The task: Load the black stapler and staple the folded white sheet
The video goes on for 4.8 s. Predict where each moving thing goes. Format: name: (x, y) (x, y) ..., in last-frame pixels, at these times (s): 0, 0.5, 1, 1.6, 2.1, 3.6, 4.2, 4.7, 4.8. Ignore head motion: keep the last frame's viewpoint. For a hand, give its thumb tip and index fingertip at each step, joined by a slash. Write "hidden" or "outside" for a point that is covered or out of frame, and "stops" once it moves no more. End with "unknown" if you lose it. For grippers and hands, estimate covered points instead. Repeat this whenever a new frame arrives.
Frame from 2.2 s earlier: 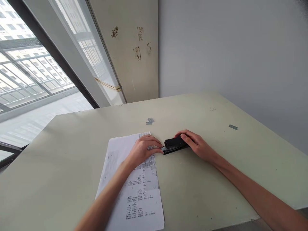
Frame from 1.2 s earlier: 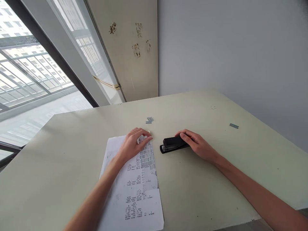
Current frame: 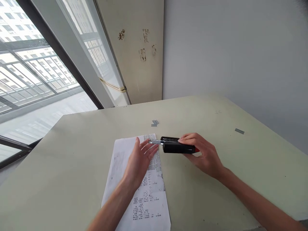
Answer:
black stapler: (179, 146) (180, 152) (178, 133) (162, 128) (142, 128) (135, 130) (135, 128) (184, 142) (189, 144)
left hand: (140, 138)/(151, 139) (153, 136)/(159, 137) (141, 120)/(145, 122) (135, 120)/(141, 120) (127, 132)/(135, 126) (112, 152)/(112, 143) (134, 127)/(133, 125) (184, 143)/(182, 137) (189, 146)/(187, 140)
right hand: (182, 150)/(179, 146) (183, 156)/(175, 159) (177, 136)/(177, 131) (158, 132)/(161, 126) (137, 132)/(140, 125) (183, 133)/(183, 134) (184, 132)/(182, 133) (195, 123)/(189, 127) (195, 123)/(190, 126)

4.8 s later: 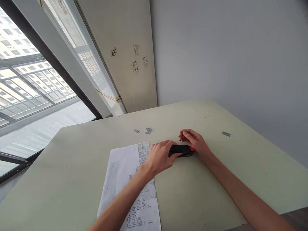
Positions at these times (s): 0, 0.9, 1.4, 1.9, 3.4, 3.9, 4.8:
short strip of staples: (136, 131) (136, 131) (136, 131) (135, 132) (160, 154) (162, 156) (164, 156)
left hand: (179, 154)/(177, 148) (170, 157)/(168, 155) (147, 140)/(147, 138) (135, 132)/(135, 133) (156, 153)/(160, 153) (160, 156)/(164, 155) (162, 156)/(165, 156)
right hand: (183, 132)/(180, 134) (181, 136)/(178, 140) stops

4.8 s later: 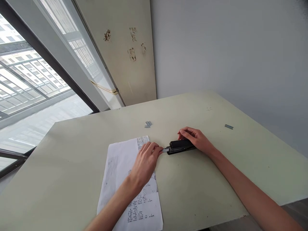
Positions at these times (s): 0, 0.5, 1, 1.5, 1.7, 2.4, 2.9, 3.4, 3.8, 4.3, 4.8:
left hand: (162, 151)/(165, 150) (162, 151)/(164, 149) (160, 154)/(162, 151) (173, 160)/(168, 154) (176, 155)/(171, 149) (162, 148)/(159, 143) (123, 146)/(121, 142) (122, 146)/(121, 144) (122, 147)/(120, 145) (119, 146)/(120, 144) (117, 147)/(120, 142)

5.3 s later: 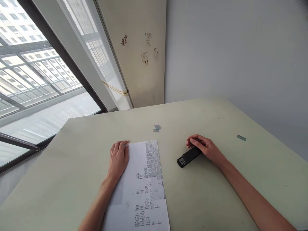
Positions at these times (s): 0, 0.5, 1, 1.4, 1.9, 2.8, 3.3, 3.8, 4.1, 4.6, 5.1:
strip of staples: (156, 130) (156, 130) (156, 130) (156, 130) (159, 139) (167, 151) stops
left hand: (127, 147)/(130, 143) (126, 147)/(127, 141) (145, 137)/(148, 131) (156, 132)/(155, 132) (156, 138)/(157, 140) (164, 149)/(163, 151) (161, 146)/(160, 146) (179, 166)/(178, 160) (177, 168)/(176, 160) (185, 165)/(179, 159) (145, 142)/(141, 143)
right hand: (191, 139)/(188, 142) (191, 139)/(187, 143) (189, 138)/(186, 144) (189, 138)/(186, 143) (190, 138)/(185, 143) (196, 136)/(192, 138) (195, 137)/(192, 138) (195, 137)/(191, 140) (195, 136)/(191, 140) (193, 138)/(186, 144) (185, 144)/(180, 149)

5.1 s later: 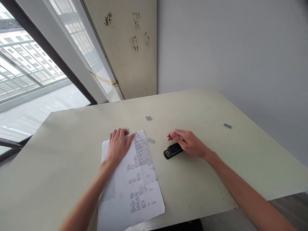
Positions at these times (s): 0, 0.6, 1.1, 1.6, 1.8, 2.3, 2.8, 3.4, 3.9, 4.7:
black stapler: (176, 150) (174, 155) (176, 158) (174, 167) (173, 168) (172, 168) (170, 167) (172, 167) (172, 168) (168, 162)
folded white printed sheet: (128, 176) (140, 186) (149, 185) (148, 182) (149, 184) (149, 184) (150, 184) (149, 184) (150, 184) (142, 184)
left hand: (134, 135)/(130, 135) (146, 140)/(144, 145) (156, 166)/(158, 159) (165, 199)/(170, 178) (164, 200)/(170, 181) unknown
right hand: (173, 134)/(168, 140) (171, 144)/(162, 135) (169, 144)/(161, 138) (156, 150)/(152, 145) (157, 151)/(153, 146) (156, 152)/(154, 146) (157, 151)/(154, 147) (158, 150)/(155, 146) (157, 152)/(154, 147) (167, 149)/(160, 143)

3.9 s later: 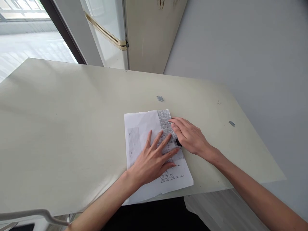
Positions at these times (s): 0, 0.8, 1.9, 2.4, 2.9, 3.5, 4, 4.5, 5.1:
black stapler: (185, 141) (183, 135) (187, 133) (187, 133) (187, 133) (186, 133) (187, 132) (186, 133) (193, 131)
folded white printed sheet: (155, 154) (147, 153) (128, 148) (112, 152) (124, 146) (131, 140) stops
strip of staples: (167, 114) (167, 114) (167, 114) (167, 114) (151, 104) (158, 96) hidden hidden (196, 142)
left hand: (174, 164)/(181, 149) (165, 161)/(171, 147) (142, 114)/(138, 104) (130, 117)/(125, 119) (148, 108)/(143, 108) (152, 98)/(150, 99) (149, 94)/(148, 96) (138, 122)/(139, 122) (189, 139)/(189, 133)
right hand: (174, 125)/(167, 122) (185, 123)/(175, 118) (196, 136)/(193, 130) (196, 136)/(193, 130) (196, 136)/(193, 130) (195, 136)/(193, 129) (196, 136)/(193, 129) (196, 136)/(193, 130) (193, 146)/(189, 137)

